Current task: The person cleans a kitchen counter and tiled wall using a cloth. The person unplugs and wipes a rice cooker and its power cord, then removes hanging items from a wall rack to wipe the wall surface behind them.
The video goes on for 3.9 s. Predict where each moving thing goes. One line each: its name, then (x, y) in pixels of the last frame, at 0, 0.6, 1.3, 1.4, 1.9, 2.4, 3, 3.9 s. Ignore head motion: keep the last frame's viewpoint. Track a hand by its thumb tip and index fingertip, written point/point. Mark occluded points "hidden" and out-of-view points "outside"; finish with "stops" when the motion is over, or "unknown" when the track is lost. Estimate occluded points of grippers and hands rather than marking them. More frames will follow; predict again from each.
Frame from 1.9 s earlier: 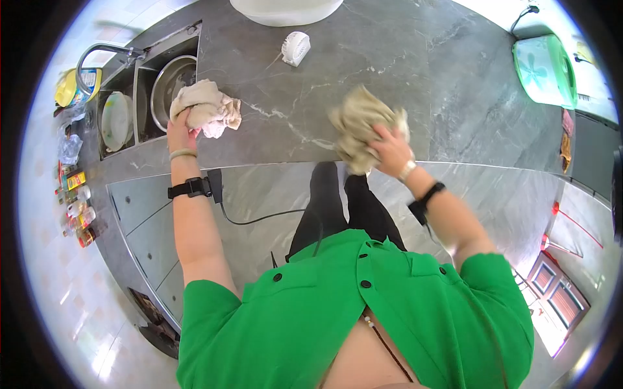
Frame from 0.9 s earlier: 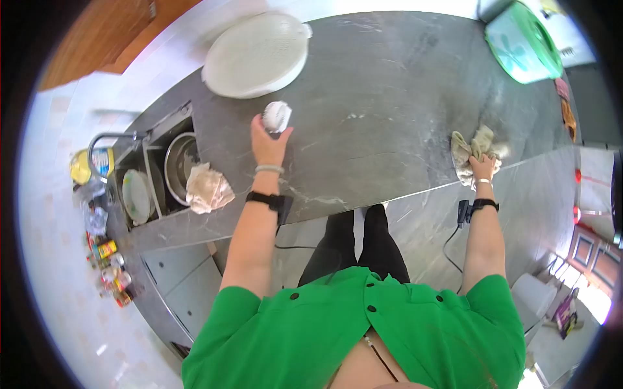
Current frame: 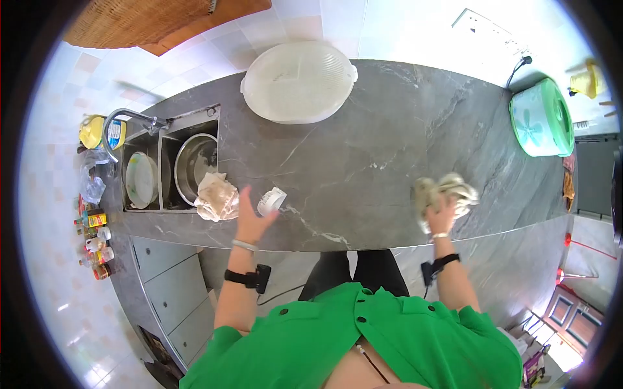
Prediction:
beige wiping cloth: (444, 196) (405, 121) (392, 120) (392, 120) (356, 107) (393, 70) (325, 76) outside
small white fan: (272, 201) (272, 201) (272, 201) (272, 201) (266, 204) (262, 214) (285, 179) (297, 158)
white plastic colander basin: (299, 83) (299, 83) (226, 101) (227, 101) stops
left hand: (271, 209)/(250, 188) (249, 74)/(251, 84) (187, 98)/(194, 100) (188, 99)/(196, 101) (249, 179)/(230, 157) (270, 188)/(254, 160) (307, 158)/(305, 136) (303, 143)/(298, 126)
right hand: (428, 209)/(439, 194) (388, 129)/(395, 107) (254, 88)/(268, 88) (257, 92)/(271, 84) (339, 135)/(349, 116) (398, 83)/(401, 72) (330, 96)/(320, 78) outside

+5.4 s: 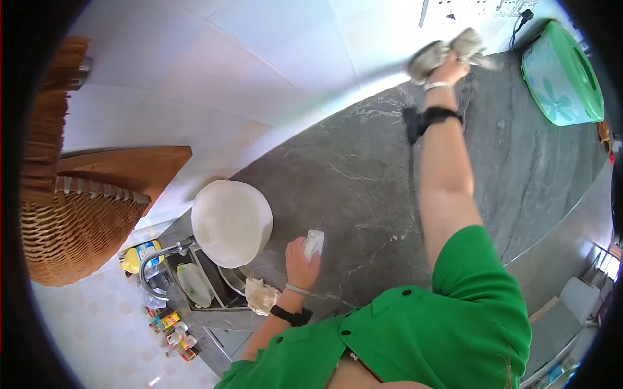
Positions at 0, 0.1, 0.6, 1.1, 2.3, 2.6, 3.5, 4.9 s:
beige wiping cloth: (448, 53) (439, 58) (301, 131) (439, 49) hidden hidden hidden hidden
left hand: (316, 253)/(305, 238) (316, 252)/(304, 238) (318, 251)/(305, 237) (318, 248)/(304, 235) (343, 275)/(304, 280) (448, 279)/(428, 276) (437, 291)/(426, 277) unknown
right hand: (455, 52)/(453, 52) (449, 51)/(454, 57) (289, 115)/(298, 116) (396, 54)/(429, 39) unknown

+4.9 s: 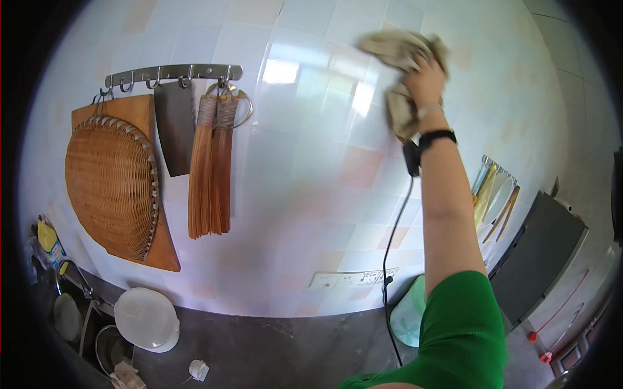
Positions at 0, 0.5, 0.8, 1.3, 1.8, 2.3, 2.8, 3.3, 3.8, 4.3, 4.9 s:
beige wiping cloth: hidden (377, 81) (434, 86) (415, 238) (450, 113) (390, 219) (284, 229) (402, 124) (263, 256) (264, 208) (419, 199)

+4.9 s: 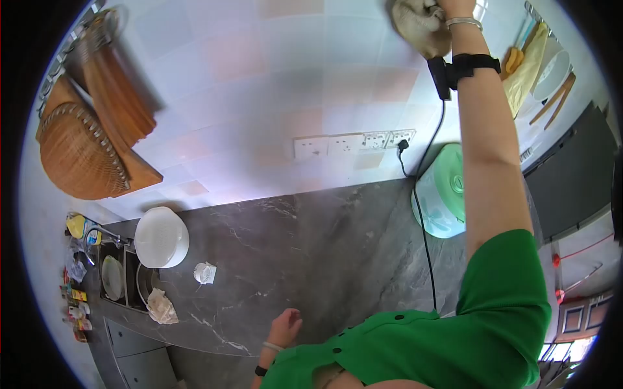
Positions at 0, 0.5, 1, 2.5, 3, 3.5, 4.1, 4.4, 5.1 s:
beige wiping cloth: (422, 24) (359, 107) (345, 96) hidden (499, 325) outside (480, 388) outside outside
left hand: (301, 321)/(298, 313) (315, 301)/(313, 292) (323, 293)/(323, 284) unknown
right hand: outside (377, 125)/(375, 105) (328, 118)/(343, 109) unknown

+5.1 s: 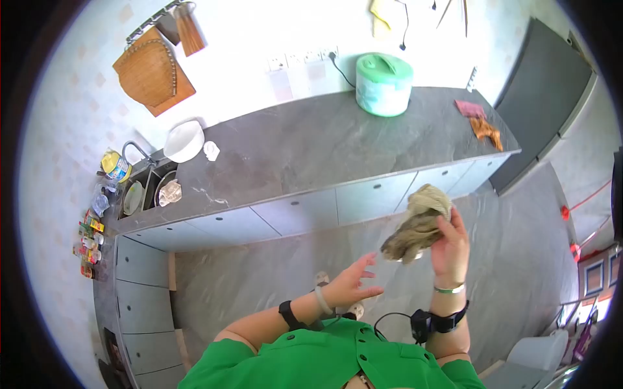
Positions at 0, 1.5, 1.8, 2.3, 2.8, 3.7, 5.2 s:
beige wiping cloth: (419, 224) (282, 94) (290, 88) (298, 83) (284, 59) (289, 88) (312, 84)
left hand: (378, 286)/(376, 259) (296, 131)/(292, 122) (309, 116)/(309, 115) (307, 112)/(303, 107) (306, 88)/(308, 87) (304, 114)/(306, 111) (309, 112)/(312, 114)
right hand: (443, 219)/(444, 200) (301, 120)/(302, 121) (312, 104)/(316, 102) (314, 83)/(319, 80) (288, 58)/(287, 53) (301, 93)/(304, 92) (322, 105)/(325, 105)

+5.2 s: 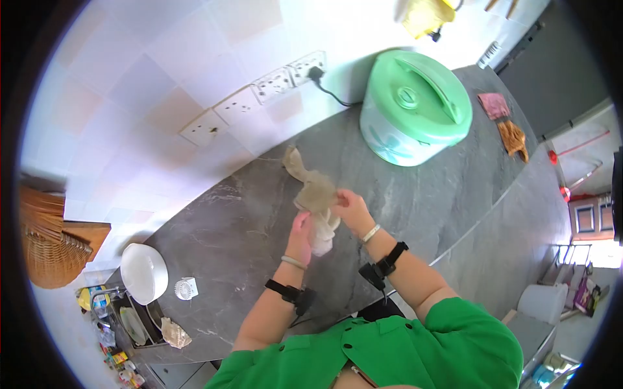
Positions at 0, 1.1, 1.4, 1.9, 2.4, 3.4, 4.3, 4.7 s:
beige wiping cloth: (315, 199) (413, 254) (401, 251) (419, 210) stops
green rice cooker: (415, 107) (419, 110) (452, 148) (475, 188) (474, 189) (469, 190) stops
black power cord: (331, 94) (331, 94) (331, 94) (331, 94) (331, 94) (331, 94) (389, 98) (391, 98)
left hand: (309, 219)/(312, 211) (341, 296)/(340, 284) (339, 291)/(335, 282) (386, 242)/(364, 234) (422, 206)/(415, 196) (326, 70)/(311, 79) (326, 71)/(314, 80) (331, 72)/(317, 85)
right hand: (332, 204)/(333, 197) (442, 92)/(440, 87) (482, 143)/(476, 128) (515, 152)/(512, 139) (506, 159)/(491, 160) stops

